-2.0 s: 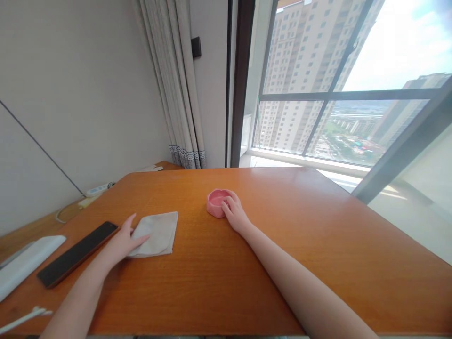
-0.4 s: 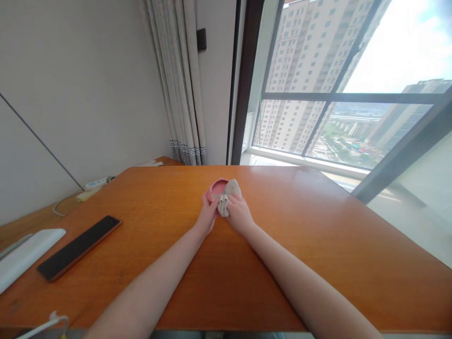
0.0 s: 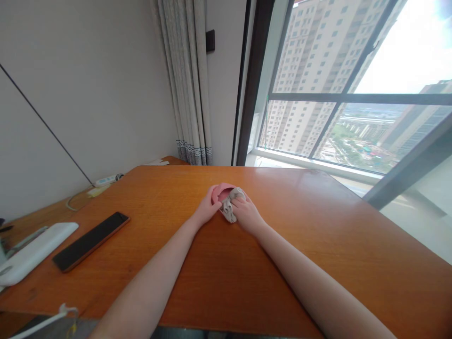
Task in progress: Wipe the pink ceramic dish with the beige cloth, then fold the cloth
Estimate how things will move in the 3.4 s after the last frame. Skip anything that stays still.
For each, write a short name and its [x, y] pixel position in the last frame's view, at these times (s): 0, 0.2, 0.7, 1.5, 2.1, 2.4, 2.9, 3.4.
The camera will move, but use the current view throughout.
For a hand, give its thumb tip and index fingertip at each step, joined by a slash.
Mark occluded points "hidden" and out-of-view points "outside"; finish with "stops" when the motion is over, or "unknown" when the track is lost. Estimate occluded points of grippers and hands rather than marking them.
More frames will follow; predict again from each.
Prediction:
left hand: [222, 203]/[222, 188] [224, 197]/[215, 185] [226, 202]/[220, 184] [231, 201]/[216, 182] [227, 195]/[215, 185] [223, 195]/[218, 186] [227, 198]/[217, 185] [225, 198]/[218, 186]

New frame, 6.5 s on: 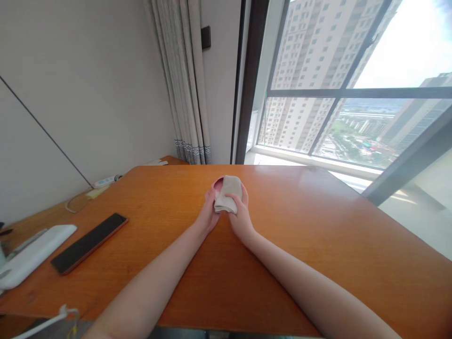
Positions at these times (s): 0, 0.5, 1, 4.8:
pink ceramic dish: [221, 189] [219, 190] [216, 194] [233, 199]
beige cloth: [228, 194] [227, 195] [227, 195] [249, 184]
left hand: [216, 187]/[224, 181] [215, 188]/[216, 181] [215, 188]/[216, 183] [225, 194]/[229, 189]
right hand: [230, 208]/[226, 196] [230, 209]/[226, 195] [230, 208]/[226, 194] [244, 193]/[242, 184]

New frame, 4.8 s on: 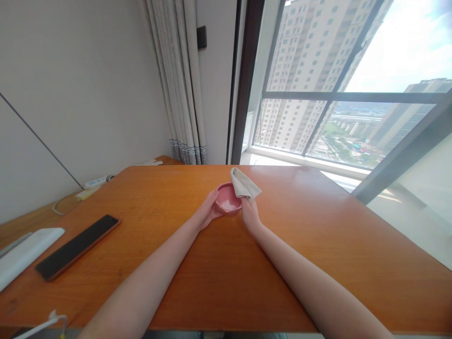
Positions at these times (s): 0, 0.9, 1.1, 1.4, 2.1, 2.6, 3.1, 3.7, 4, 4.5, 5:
pink ceramic dish: [228, 200] [215, 197] [218, 196] [219, 200] [223, 201] [285, 191] [286, 194] stops
beige cloth: [244, 185] [236, 198] [238, 200] [237, 200] [223, 220] [224, 205] [222, 206] [217, 202] [210, 195] [217, 195] [219, 199]
left hand: [221, 194]/[224, 189] [204, 190]/[208, 187] [210, 191]/[212, 188] [207, 191]/[212, 188] [212, 192]/[215, 188] [229, 221]/[232, 218] [228, 218]/[228, 218] [212, 195]/[213, 196] [192, 190]/[191, 189] [222, 207]/[222, 200] [198, 197]/[195, 190]
right hand: [239, 193]/[237, 184] [230, 195]/[225, 194] [233, 195]/[228, 193] [234, 193]/[229, 191] [230, 198]/[231, 184] [297, 189]/[296, 185] [299, 193]/[297, 189] [224, 206]/[220, 192] [226, 214]/[222, 206] [226, 207]/[230, 196] [235, 201]/[236, 205]

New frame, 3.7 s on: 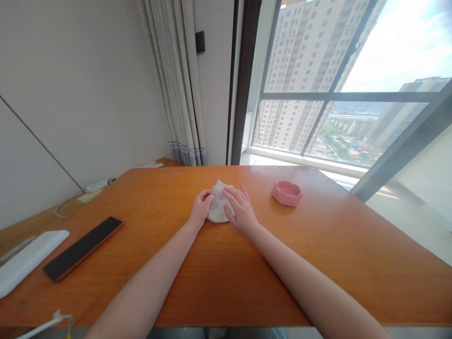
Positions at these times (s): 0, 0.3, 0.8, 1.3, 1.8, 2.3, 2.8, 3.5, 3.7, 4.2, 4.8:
beige cloth: [220, 202] [212, 195] [219, 195] [221, 199] [222, 202] [223, 199] [216, 197] [222, 200] stops
left hand: [214, 196]/[215, 197] [194, 190]/[193, 189] [224, 207]/[223, 200] [200, 198]/[197, 191] [192, 196]/[194, 190] [204, 201]/[200, 199] [195, 193]/[183, 185] [224, 211]/[235, 202] [222, 204]/[229, 194] [228, 208]/[235, 198] [219, 202]/[220, 198]
right hand: [226, 206]/[222, 192] [228, 214]/[224, 206] [228, 207]/[231, 196] [236, 201]/[237, 205] [254, 202]/[247, 196] [231, 207]/[235, 198] [229, 209]/[231, 206] [238, 206]/[234, 202] [234, 208]/[231, 204] [237, 207]/[231, 205] [220, 214]/[218, 199]

